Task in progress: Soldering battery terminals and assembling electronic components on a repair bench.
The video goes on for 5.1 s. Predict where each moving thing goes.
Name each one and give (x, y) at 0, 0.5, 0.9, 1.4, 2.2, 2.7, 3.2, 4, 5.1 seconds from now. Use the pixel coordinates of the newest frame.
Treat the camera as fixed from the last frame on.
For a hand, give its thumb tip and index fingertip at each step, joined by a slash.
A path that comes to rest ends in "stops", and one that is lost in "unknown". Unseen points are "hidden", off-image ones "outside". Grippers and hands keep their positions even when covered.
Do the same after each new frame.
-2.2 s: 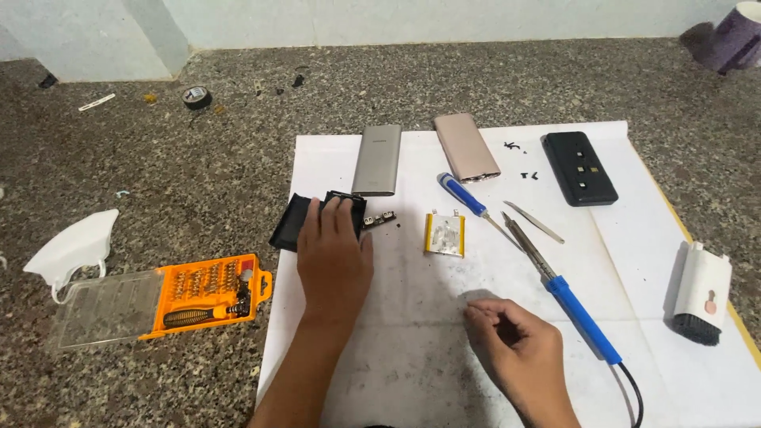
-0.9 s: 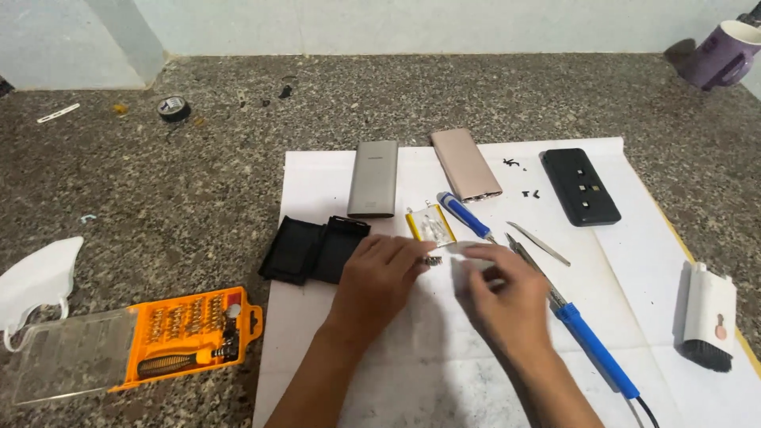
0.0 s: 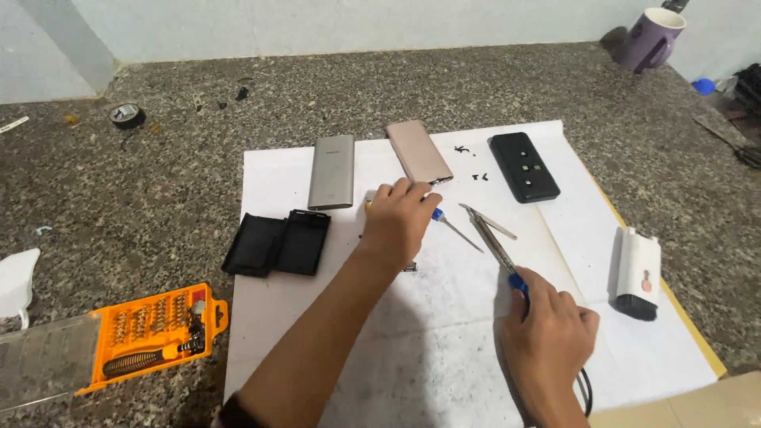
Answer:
blue-handled screwdriver: (440, 218) (436, 208) (357, 231) (361, 247) (413, 250) stops
blue soldering iron: (515, 279) (517, 278) (509, 288) (560, 287) (568, 281) (602, 306) (585, 321) (636, 278) (460, 248)
metal tweezers: (491, 222) (491, 222) (491, 222) (491, 222) (487, 223) (434, 255) (413, 291) (399, 247) (402, 238)
left hand: (406, 218)/(431, 202) (415, 184)/(427, 201) (360, 242)/(362, 217) (375, 251)/(378, 232) (477, 223)/(470, 222) (433, 265)/(430, 249) (368, 257)/(360, 240) (420, 203)/(416, 190) (414, 197)/(401, 187)
right hand: (526, 290)/(519, 272) (524, 293)/(518, 269) (520, 292)/(514, 281) (585, 298)/(557, 276) (579, 282)/(578, 277) (606, 299)/(622, 311) (586, 319)/(601, 329) (618, 248)/(676, 270) (432, 207)/(428, 211)

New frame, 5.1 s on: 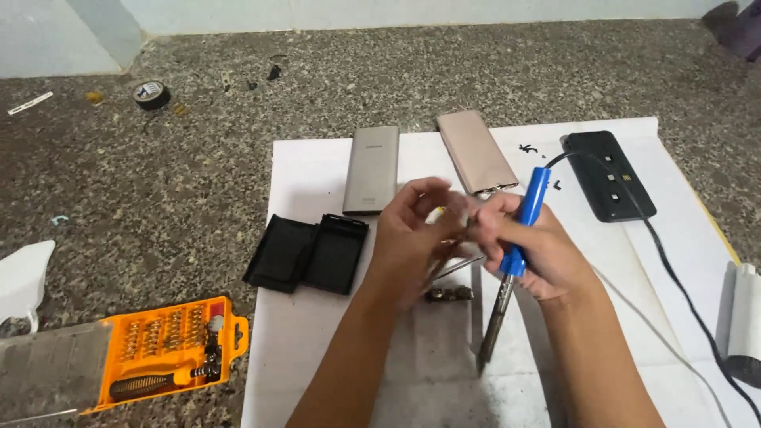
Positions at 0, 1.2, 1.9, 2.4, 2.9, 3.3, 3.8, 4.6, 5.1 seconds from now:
blue soldering iron: (512, 266) (531, 239) (538, 231) (544, 230) (551, 227) stops
metal tweezers: (445, 254) (464, 242) (452, 234) (442, 227) (443, 232) (436, 252) (432, 273) (439, 267) (446, 270)
left hand: (465, 204)/(448, 189) (472, 227)/(477, 257) (428, 196)/(456, 237) (466, 206)/(462, 249) (457, 235)/(450, 230) (468, 278)/(444, 260) (443, 293)/(448, 272) (446, 277)/(452, 268) (447, 275)/(457, 273)
right hand: (482, 214)/(476, 217) (563, 152)/(523, 168) (589, 153)/(565, 166) (595, 156)/(572, 170) (601, 156)/(584, 173) (599, 155)/(581, 173) stops

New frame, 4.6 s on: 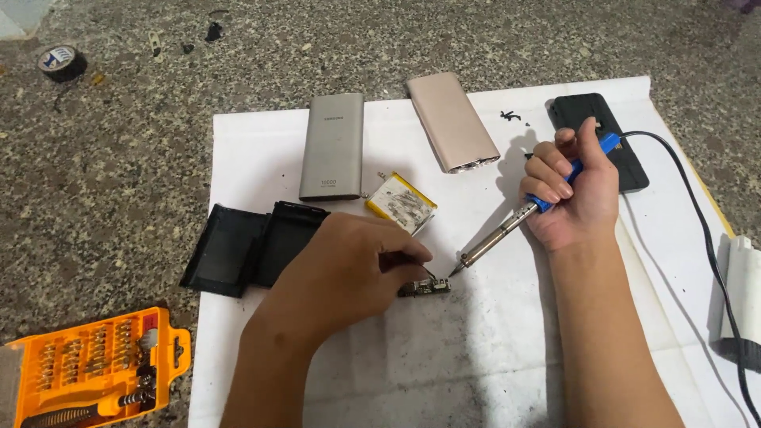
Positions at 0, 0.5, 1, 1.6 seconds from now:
small circuit board: (424, 287) (425, 285) (429, 274) (440, 264)

